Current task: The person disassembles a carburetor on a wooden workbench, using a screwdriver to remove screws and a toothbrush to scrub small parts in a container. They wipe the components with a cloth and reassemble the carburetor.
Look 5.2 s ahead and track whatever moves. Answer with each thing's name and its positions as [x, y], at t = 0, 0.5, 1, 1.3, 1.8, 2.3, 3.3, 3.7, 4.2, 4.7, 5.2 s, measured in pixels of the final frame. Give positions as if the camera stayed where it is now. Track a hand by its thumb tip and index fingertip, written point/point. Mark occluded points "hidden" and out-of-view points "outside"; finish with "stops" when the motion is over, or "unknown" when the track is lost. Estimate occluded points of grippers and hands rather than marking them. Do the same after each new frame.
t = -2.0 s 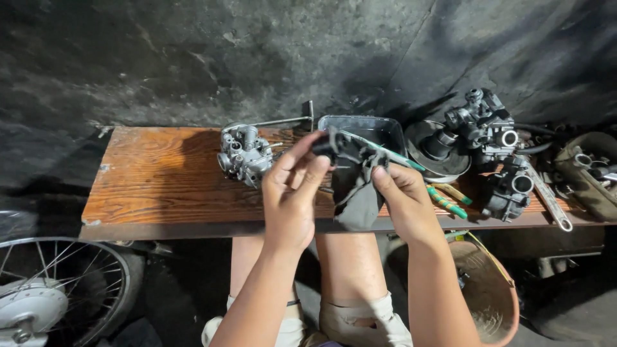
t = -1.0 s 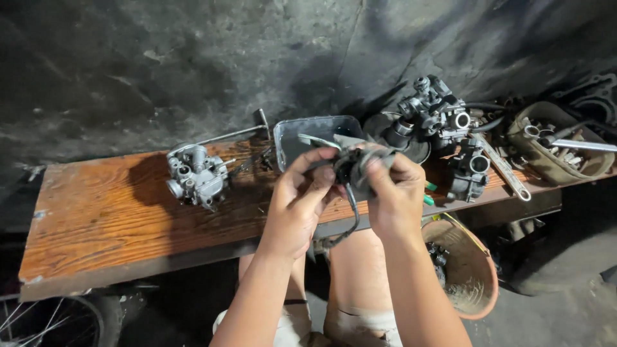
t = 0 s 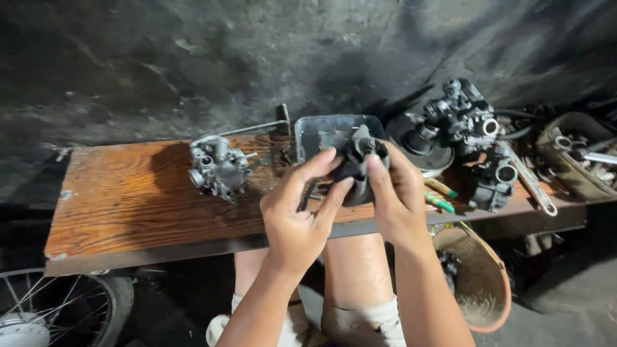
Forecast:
gray cloth rag: [362, 159] [342, 162] [334, 152] [371, 144] [354, 172] [346, 173] [246, 172] [214, 212] [203, 193] [260, 191] [176, 174]
black choke part with wire: [349, 173] [326, 179] [334, 190] [324, 175] [338, 177] [356, 166] [280, 191] [241, 205] [239, 182] [295, 141] [349, 118]
left hand: [351, 177]/[333, 148] [335, 191]/[305, 148] [353, 207]/[336, 171] [335, 179]/[319, 152] [348, 179]/[344, 144] [346, 181]/[342, 142] [280, 217]/[257, 171] [223, 222]/[226, 203] [185, 210]/[168, 190] [245, 196]/[245, 179] [165, 191]/[156, 180]
right hand: [375, 153]/[356, 151] [356, 138]/[336, 125] [357, 152]/[339, 132] [403, 158]/[397, 105] [363, 166]/[348, 144] [350, 170]/[354, 133] [295, 181]/[276, 175] [258, 198]/[235, 196] [255, 178]/[235, 169] [311, 138]/[296, 124] [366, 122]/[354, 110]

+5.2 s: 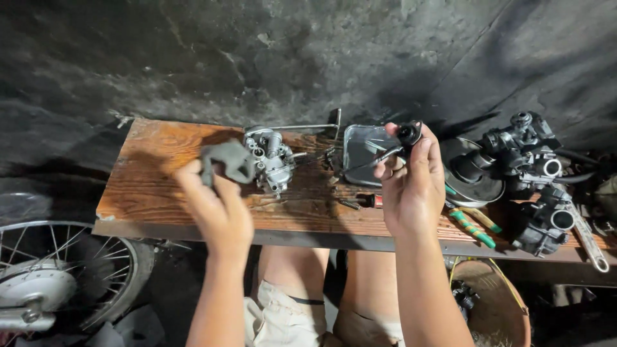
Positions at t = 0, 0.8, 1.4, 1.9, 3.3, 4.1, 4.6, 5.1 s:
gray cloth rag: [228, 161] [216, 171] [206, 179] stops
black choke part with wire: [408, 135] [396, 148] [349, 191] [348, 196] [363, 210] [337, 218] [305, 207] [301, 207]
silver carburetor body: [269, 159] [269, 159] [265, 170] [264, 177] [276, 190] [282, 194] [283, 202] [280, 200]
left hand: [216, 176]/[210, 164] [281, 157]/[229, 131] [292, 192]/[246, 151] [288, 209]/[242, 160] [289, 212]/[263, 153] [287, 211]/[270, 160] [289, 228]/[279, 169] [282, 227]/[279, 170]
right hand: [426, 142]/[415, 127] [422, 138]/[393, 132] [365, 180]/[347, 175] [365, 188]/[346, 181] [381, 210]/[367, 195] [344, 221]/[337, 206] [307, 212]/[316, 194] [302, 216]/[314, 201]

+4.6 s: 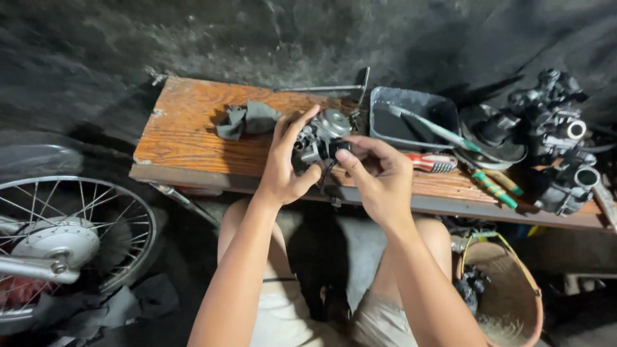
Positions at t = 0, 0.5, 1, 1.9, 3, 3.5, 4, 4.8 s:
black choke part with wire: [338, 150] [334, 149] [333, 152] [339, 163] [340, 166] [327, 142] [312, 133] [325, 142]
silver carburetor body: [320, 140] [318, 136] [320, 137] [328, 144] [327, 148] [314, 128] [301, 124] [310, 129]
left hand: [323, 167]/[317, 107] [318, 163]/[318, 108] [320, 170]/[319, 115] [329, 174]/[324, 121] [342, 184]/[322, 125] [321, 152]/[299, 109] [307, 141]/[284, 106] [320, 152]/[295, 108]
right hand: [340, 153]/[348, 139] [335, 157]/[347, 145] [336, 162]/[344, 148] [333, 168]/[347, 153] [341, 165]/[344, 164] [393, 175]/[389, 172] [371, 128]/[369, 121] [370, 181]/[374, 183]

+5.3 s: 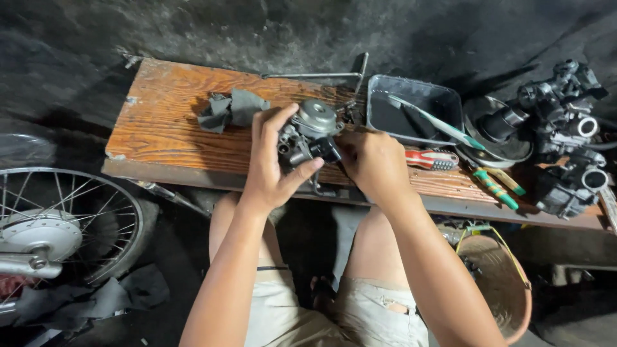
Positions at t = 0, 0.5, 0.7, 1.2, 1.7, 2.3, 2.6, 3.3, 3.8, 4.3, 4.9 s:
black choke part with wire: [325, 149] [330, 154] [330, 157] [329, 160] [336, 162] [331, 161] [335, 161] stops
silver carburetor body: [308, 133] [309, 136] [308, 138] [311, 143] [312, 144] [312, 144] stops
red and white flag-pattern screwdriver: [427, 159] [427, 159] [427, 159] [427, 159] [427, 159] [427, 159] [427, 159] [418, 169] [431, 178] [420, 163] [411, 151]
left hand: [322, 164]/[295, 108] [326, 168]/[299, 110] [326, 170]/[300, 110] [330, 173]/[306, 117] [329, 172]/[306, 117] [332, 173]/[308, 116] [332, 173]/[308, 117] [332, 173]/[307, 118] [335, 173]/[312, 115] [333, 172]/[310, 119] [332, 174]/[310, 120]
right hand: [340, 150]/[340, 145] [356, 130]/[351, 126] [336, 139]/[325, 135] [332, 147]/[321, 141] [330, 150]/[323, 145] [340, 152]/[324, 150] [416, 150]/[411, 145] [424, 173]/[431, 158] [427, 172]/[449, 148] [425, 148]/[446, 122] [419, 140]/[437, 106]

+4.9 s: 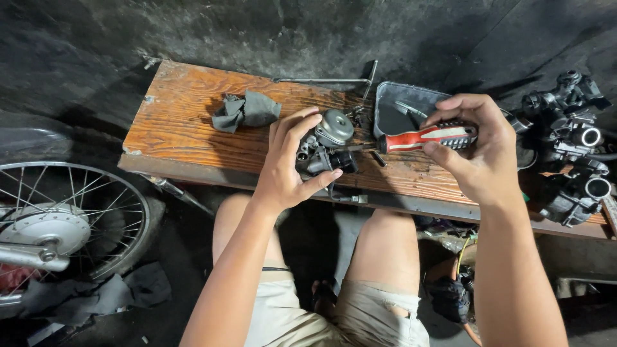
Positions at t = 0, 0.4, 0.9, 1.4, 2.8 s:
right hand: [424, 142]/[442, 109] [422, 132]/[434, 103] [448, 137]/[445, 119] [463, 106]/[454, 101] [504, 123]/[466, 113]

